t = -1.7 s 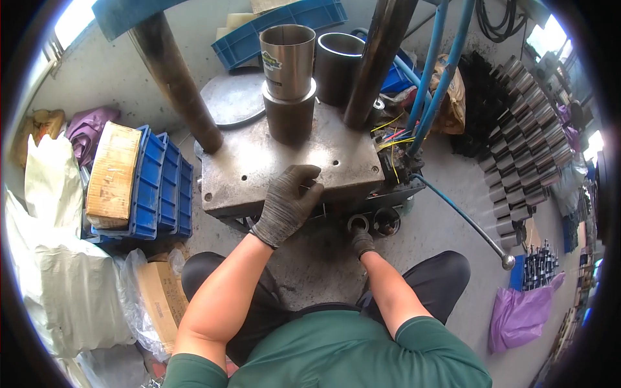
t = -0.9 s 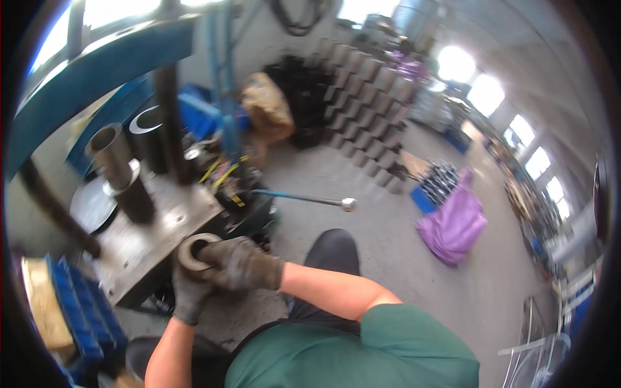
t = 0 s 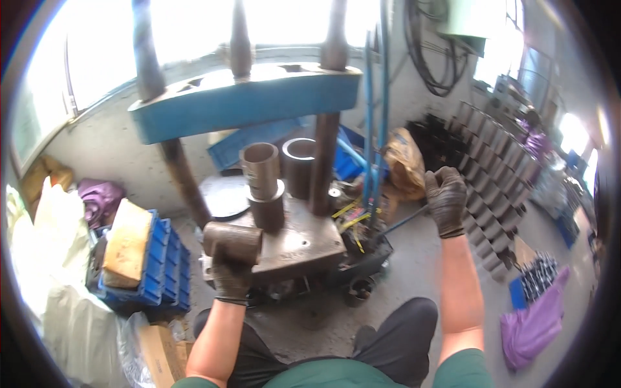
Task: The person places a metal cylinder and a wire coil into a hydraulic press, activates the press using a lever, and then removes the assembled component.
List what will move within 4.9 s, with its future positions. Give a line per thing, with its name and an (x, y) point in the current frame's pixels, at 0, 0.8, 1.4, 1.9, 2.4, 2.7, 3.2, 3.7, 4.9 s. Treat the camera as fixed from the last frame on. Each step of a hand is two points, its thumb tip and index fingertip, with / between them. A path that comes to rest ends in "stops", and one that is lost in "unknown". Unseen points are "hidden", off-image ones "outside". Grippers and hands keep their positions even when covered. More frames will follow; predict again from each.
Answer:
medium thick-walled steel sleeve: (233, 242) (232, 144) (250, 134) (251, 145) stops
blue lever with ball knob: (408, 218) (394, 217) (392, 222) (401, 252) (408, 259) (408, 259) (408, 259) (408, 259) (400, 256)
left hand: (212, 245)/(225, 231) (230, 134)/(213, 120) (261, 131)/(251, 127) (251, 164)/(228, 151) (285, 305)/(282, 290) (270, 297)/(261, 284) (263, 290)/(255, 280) (281, 307)/(273, 301) (255, 251)/(225, 232)
right hand: (428, 174)/(434, 181) (409, 171)/(410, 170) (411, 183)/(413, 183) (425, 267)/(427, 261) (336, 309)/(335, 303) (331, 324)/(329, 319) (331, 327)/(327, 318) (326, 320)/(324, 313) (421, 274)/(415, 262)

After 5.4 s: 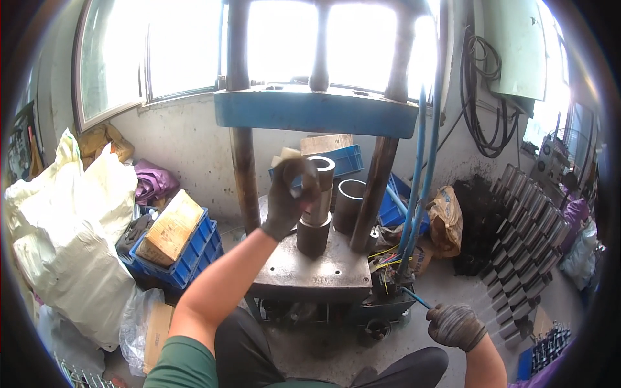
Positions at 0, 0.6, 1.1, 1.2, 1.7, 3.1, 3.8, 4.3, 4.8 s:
small thin-walled steel tube: (300, 178) (321, 149) (318, 151) (318, 151) (318, 156) (306, 170) (317, 176) (331, 181) (281, 245)
blue lever with ball knob: (421, 301) (419, 320) (418, 322) (417, 322) (418, 322) (414, 320) (432, 270) (413, 298) (413, 298)
left hand: (321, 189)/(301, 166) (335, 170)/(319, 153) (332, 164)/(310, 154) (332, 164)/(307, 155) (334, 170)/(314, 152) (313, 177)/(301, 158) (327, 181)/(308, 161) (342, 192)/(345, 177) (295, 246)/(281, 229)
right hand: (433, 326)/(434, 320) (420, 355)/(429, 352) (415, 367)/(422, 367) (414, 366)/(422, 365) (416, 365)/(421, 364) (412, 363)/(414, 355) (462, 240)/(460, 234) (456, 216)/(461, 188) (451, 296)/(456, 287)

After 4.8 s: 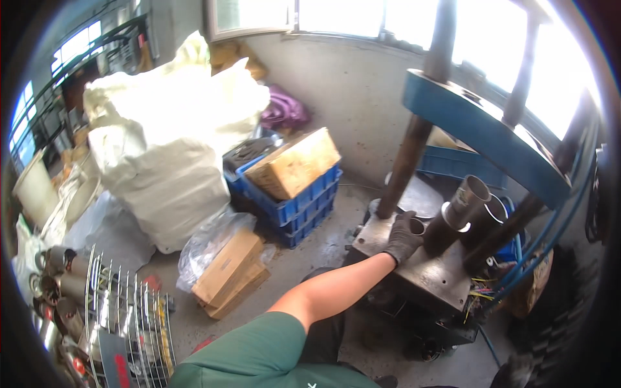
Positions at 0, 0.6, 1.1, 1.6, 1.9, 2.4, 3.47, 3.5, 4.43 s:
shiny steel casing with label: (466, 202) (466, 202) (485, 195) (460, 258) (455, 265) (452, 275) (457, 284) (458, 286) outside
left hand: (421, 236)/(415, 213) (435, 231)/(435, 215) (447, 242)/(449, 230) (456, 270)/(456, 248) (440, 254)/(452, 266) (439, 261)/(452, 269) (446, 311)/(453, 263) (445, 313)/(455, 265) (420, 265)/(427, 254)
right hand: (510, 363)/(518, 356) (485, 233)/(493, 213) (499, 205)/(499, 190) (479, 284)/(464, 273) (454, 306)/(458, 296) (470, 302)/(446, 287) (454, 314)/(465, 294) (459, 314)/(465, 294) outside

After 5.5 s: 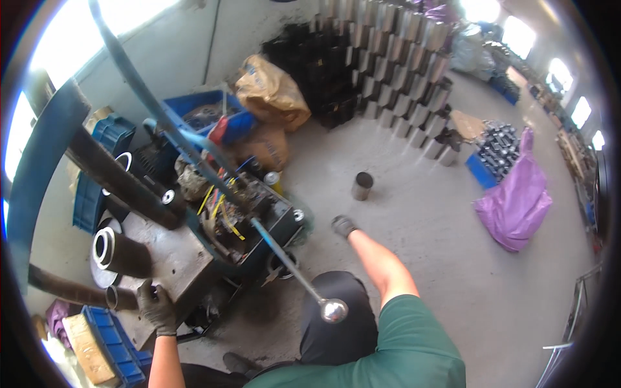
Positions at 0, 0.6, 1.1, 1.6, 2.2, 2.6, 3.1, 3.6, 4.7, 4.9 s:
medium thick-walled steel sleeve: (102, 247) (102, 247) hidden hidden hidden (215, 242) (227, 229) (167, 262) (154, 256) (154, 256)
large thick-walled steel cylinder: (124, 254) (124, 254) (122, 261) (162, 247) (162, 255) (161, 276) (140, 285) (121, 275) (118, 257) (118, 257)
wire coil stator: hidden hidden hidden (126, 281) (117, 324) (117, 337) (117, 337) (117, 337) (121, 326) (130, 327)
left hand: (161, 285)/(155, 278) (151, 280)/(142, 273) (135, 274)/(132, 272) (135, 269)/(130, 260) (140, 315)/(133, 305) (176, 275)/(155, 259) (168, 281)/(156, 276) (114, 278)/(102, 271) (139, 316)/(132, 312) (153, 325)/(147, 320)
right hand: (341, 222)/(340, 222) (211, 312)/(200, 293) (106, 267)/(92, 245) (160, 256)/(157, 222) (166, 237)/(161, 222) (202, 231)/(200, 218) (229, 213)/(227, 205) (174, 269)/(153, 258) (222, 288)/(218, 282) (225, 304)/(218, 294)

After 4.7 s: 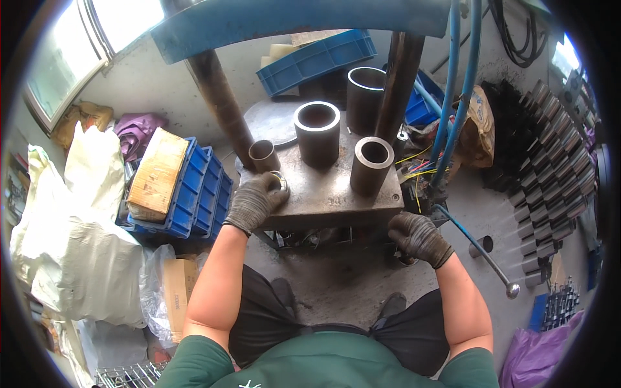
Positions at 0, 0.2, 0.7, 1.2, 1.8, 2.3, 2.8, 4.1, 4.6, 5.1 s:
wire coil stator: (276, 184) (282, 193) (398, 260) (457, 336) (404, 387) hidden hidden hidden hidden hidden
left hand: (284, 191)/(276, 181) (288, 208)/(283, 200) (351, 267)/(366, 261) (345, 266)/(352, 255) (304, 266)/(316, 259) (310, 256)/(319, 247) (200, 243)/(202, 247) unknown
right hand: (392, 234)/(390, 228) (380, 247)/(377, 235) (399, 259)/(399, 245) (452, 337)/(451, 334) (403, 384)/(401, 386) (421, 370)/(421, 370) (424, 251)/(422, 247) (312, 244)/(306, 238) (348, 245)/(341, 237) (383, 249)/(373, 240)

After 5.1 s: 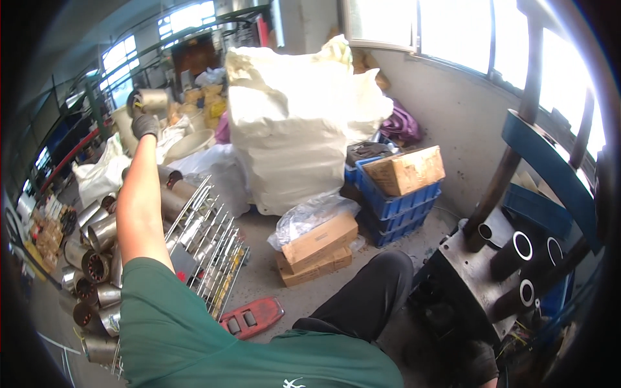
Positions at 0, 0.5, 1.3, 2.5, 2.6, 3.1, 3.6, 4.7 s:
steel motor casing with coil and wires: (149, 103) (460, 182) (496, 331) (499, 327) (497, 326) (485, 316) (490, 323) (538, 245)
left hand: (152, 105)/(143, 103) (443, 168)/(447, 168) (486, 304)/(489, 312) (494, 298)/(493, 303) (494, 301)/(493, 306) (483, 298)/(491, 309) (484, 297)/(490, 313) (498, 305)/(496, 316)
right hand: (466, 357)/(467, 347) (458, 341)/(472, 322) (504, 344)/(501, 332) (504, 341)/(512, 334) (501, 340)/(513, 334) (475, 341)/(510, 322) (472, 336)/(517, 319) (549, 229)/(554, 228)

